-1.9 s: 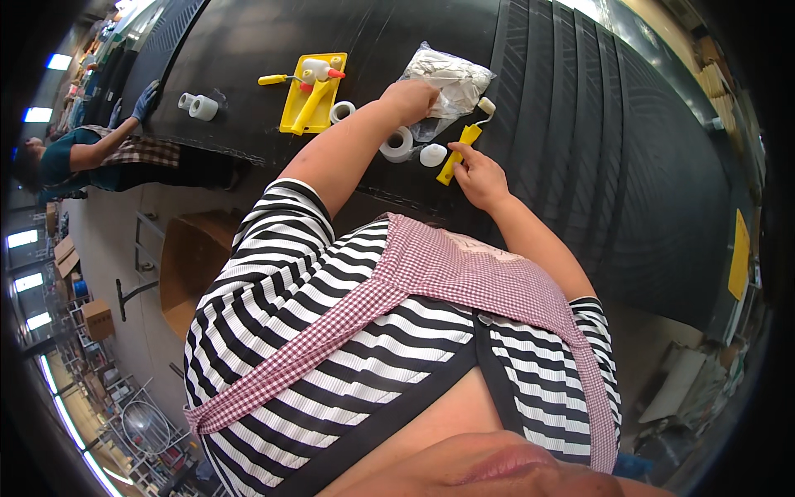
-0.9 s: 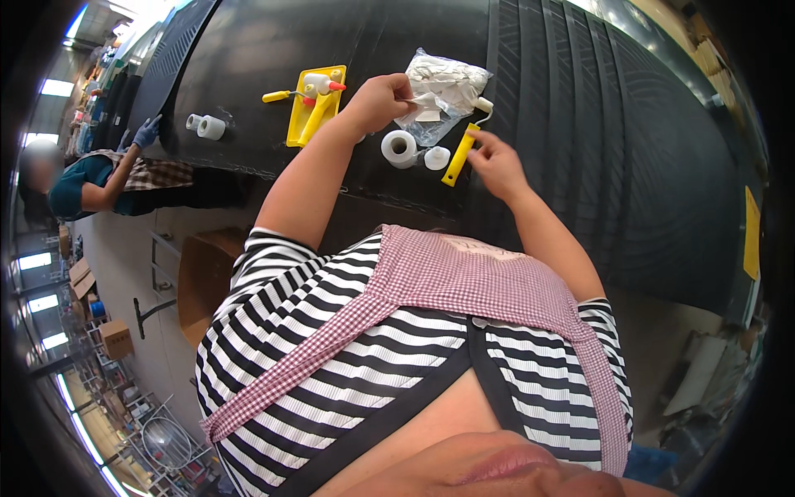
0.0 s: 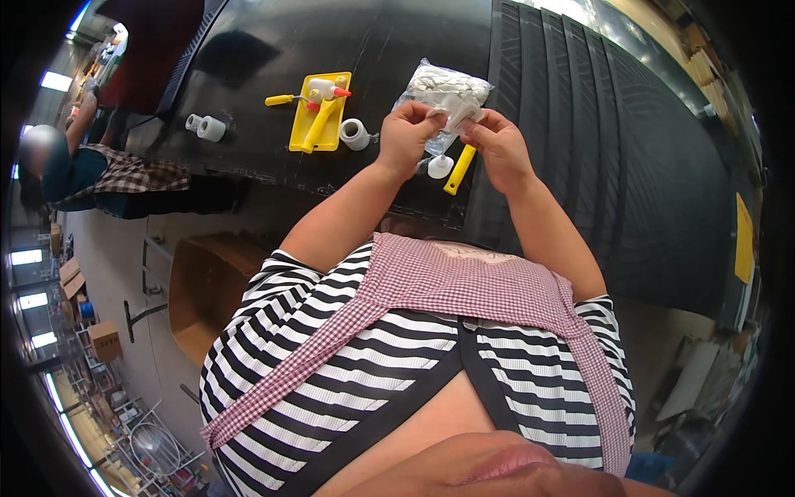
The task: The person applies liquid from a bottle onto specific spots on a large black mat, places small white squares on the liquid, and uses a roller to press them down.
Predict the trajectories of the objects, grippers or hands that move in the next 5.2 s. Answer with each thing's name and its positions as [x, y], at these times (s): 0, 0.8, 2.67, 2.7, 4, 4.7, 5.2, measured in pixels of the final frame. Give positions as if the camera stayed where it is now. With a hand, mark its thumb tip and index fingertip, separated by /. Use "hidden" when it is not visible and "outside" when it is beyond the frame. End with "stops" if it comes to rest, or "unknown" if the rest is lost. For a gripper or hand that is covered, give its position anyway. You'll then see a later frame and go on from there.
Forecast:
white squeeze bottle: [440, 166] [440, 166] [588, 176] [592, 178] hidden hidden [598, 127]
bunch of small white labels: [455, 116] [449, 127] [473, 176] [475, 177] [474, 173] [473, 175] [479, 178]
left hand: [443, 116]/[436, 115] [439, 116]/[448, 111] [468, 180]/[466, 177] [469, 180]/[467, 177] [476, 176]/[472, 172] [476, 176]/[473, 172] [469, 182]/[473, 178]
right hand: [468, 121]/[467, 118] [455, 131]/[468, 103] [585, 198]/[575, 185] [590, 197]/[579, 184] [595, 113]/[589, 126] [585, 108]/[572, 118] [605, 111]/[590, 121]

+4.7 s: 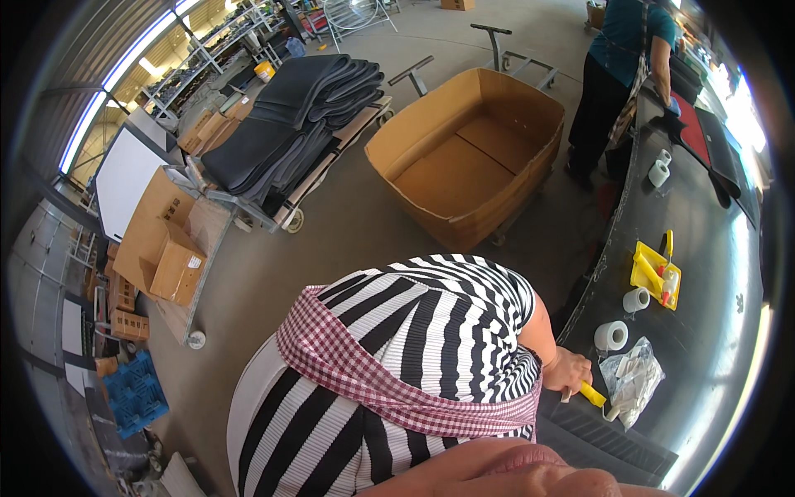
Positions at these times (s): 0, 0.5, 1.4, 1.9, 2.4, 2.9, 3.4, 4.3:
bunch of small white labels: [566, 394] [565, 397] [564, 378] [567, 380] [574, 372] stops
left hand: [566, 395]/[567, 394] [566, 387]/[566, 392] [563, 375]/[566, 377] [565, 377]/[568, 379] [571, 373]/[576, 369] [570, 375]/[573, 371] unknown
right hand: outside/[570, 496] outside outside outside outside outside stops

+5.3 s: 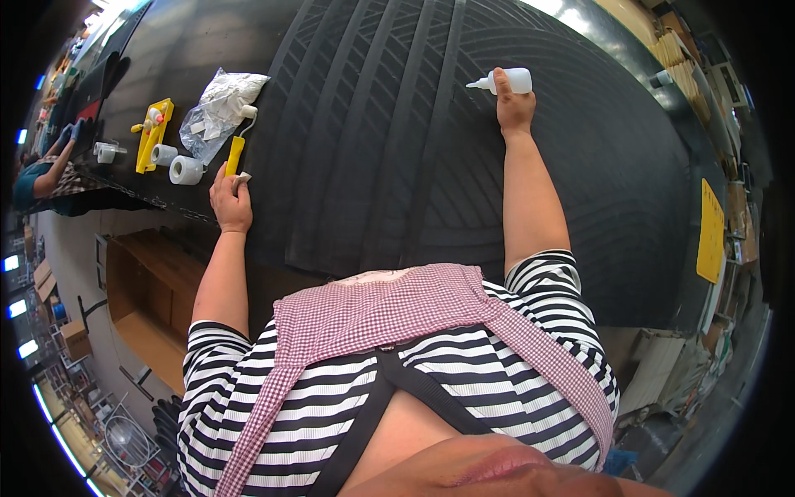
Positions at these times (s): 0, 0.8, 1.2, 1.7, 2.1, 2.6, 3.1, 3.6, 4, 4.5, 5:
white squeeze bottle: [506, 82] [501, 91] [497, 91] [497, 93] [505, 78] [497, 79] [496, 82] [503, 82] [507, 85] [557, 119] [556, 128]
bunch of small white labels: hidden [242, 178] [241, 179] [242, 178] [242, 178] [242, 178] [241, 178] [241, 177] [242, 177] [235, 169] [369, 144]
right hand: [499, 69]/[496, 76] [492, 82]/[490, 86] [490, 82]/[488, 85] [487, 84]/[486, 88] [498, 66]/[496, 72] [485, 68]/[490, 76] [484, 71]/[487, 78] [492, 70]/[493, 73] [504, 71]/[496, 74] [561, 114]/[552, 114] [496, 128]/[482, 125]

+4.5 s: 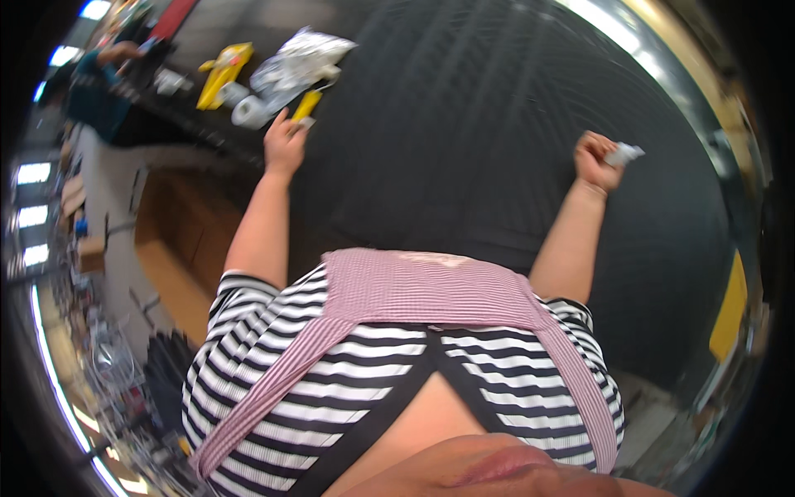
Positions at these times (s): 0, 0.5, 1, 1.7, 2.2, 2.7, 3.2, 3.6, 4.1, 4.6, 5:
bunch of small white labels: [306, 123] [446, 129] [457, 141] [466, 148] [472, 147] [437, 154] [441, 157] [441, 160] [441, 159] [445, 157] [401, 154]
single white printed label: hidden hidden hidden [500, 125] [494, 143] [527, 130] [534, 111] stops
left hand: [302, 129]/[300, 126] [450, 134]/[450, 131] [464, 148]/[466, 141] [469, 138]/[473, 135] [480, 149]/[484, 146] [442, 143]/[444, 144] [446, 148]/[447, 149] [446, 150]/[447, 150] [446, 149]/[447, 150] [451, 148]/[453, 148] [401, 151]/[409, 145]
right hand: [624, 152]/[616, 150] [566, 145]/[553, 138] [470, 138]/[471, 140] [496, 137]/[502, 141] [507, 142]/[498, 139] [536, 126]/[539, 126] [538, 106]/[543, 109] [537, 104]/[543, 107] [544, 103]/[547, 103] [551, 112]/[551, 110] [490, 164]/[489, 163]

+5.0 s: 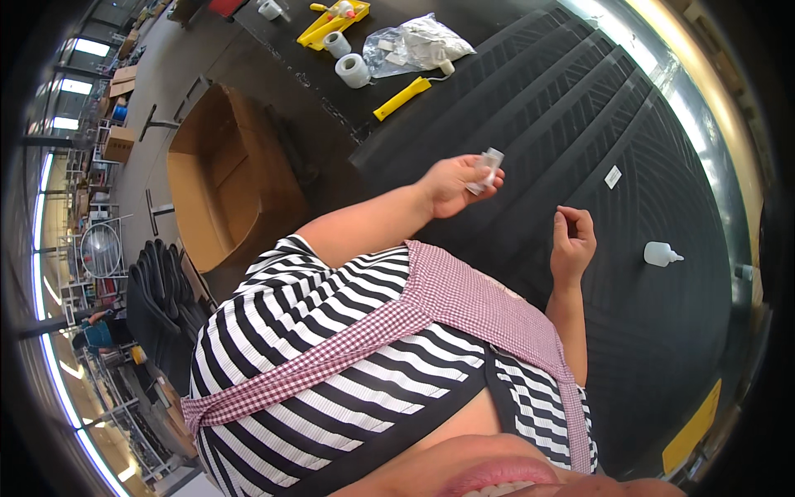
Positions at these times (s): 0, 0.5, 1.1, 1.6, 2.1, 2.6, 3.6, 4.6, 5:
small roller with yellow handle: [411, 91] [411, 91] [411, 91] [411, 91] [411, 91] [431, 88] [606, 233] [598, 224] [599, 212]
bunch of small white labels: [486, 170] [387, 99] [423, 155] [404, 152] [382, 115] [428, 112] [514, 203] [509, 211] [510, 212]
left hand: [488, 167]/[495, 165] [393, 91]/[396, 92] [424, 152]/[445, 139] [417, 146]/[436, 137] [389, 109]/[395, 107] [426, 116]/[425, 113] [517, 212]/[521, 215] [512, 213]/[514, 217] [511, 214]/[515, 218]
right hand: [560, 212]/[560, 211] [517, 227]/[518, 225] [434, 126]/[433, 115] [408, 145]/[395, 111] [441, 153]/[436, 135] [455, 178]/[454, 163] [595, 244]/[595, 234] [596, 237]/[603, 221] [594, 222]/[602, 209]

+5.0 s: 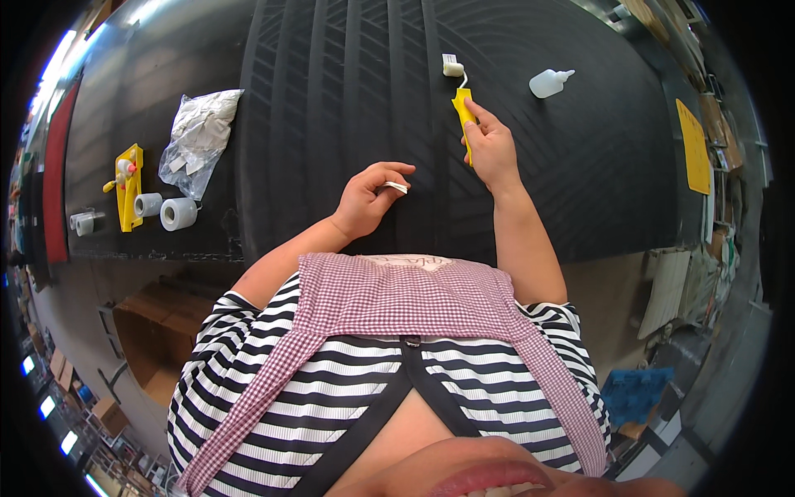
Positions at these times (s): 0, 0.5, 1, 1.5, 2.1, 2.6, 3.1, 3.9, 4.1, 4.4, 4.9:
white squeeze bottle: [548, 83] [548, 83] [548, 83] [548, 83] [548, 83] [548, 83] [549, 83] [445, 46] [433, 49] [456, 49] [446, 47]
small roller with yellow handle: [465, 108] [462, 84] [483, 99] [464, 109] [461, 81] [407, 145] [317, 170] [311, 167] stops
bunch of small white labels: [396, 186] [396, 188] [395, 185] [400, 176] [399, 184] [414, 179] [327, 194] stops
left hand: [399, 187]/[404, 187] [399, 188]/[405, 188] [398, 185]/[404, 187] [410, 179]/[415, 178] [406, 189]/[410, 186] [418, 171]/[426, 164] [334, 190]/[339, 189] [338, 196]/[341, 193] stops
right hand: [469, 119]/[464, 101] [467, 96]/[464, 78] [485, 120]/[492, 97] [460, 130]/[470, 107] [465, 90]/[468, 73] [410, 179]/[418, 163] [534, 80]/[555, 80] [441, 41]/[446, 43] [422, 52]/[439, 44] [447, 41]/[445, 46] [438, 40]/[441, 44]

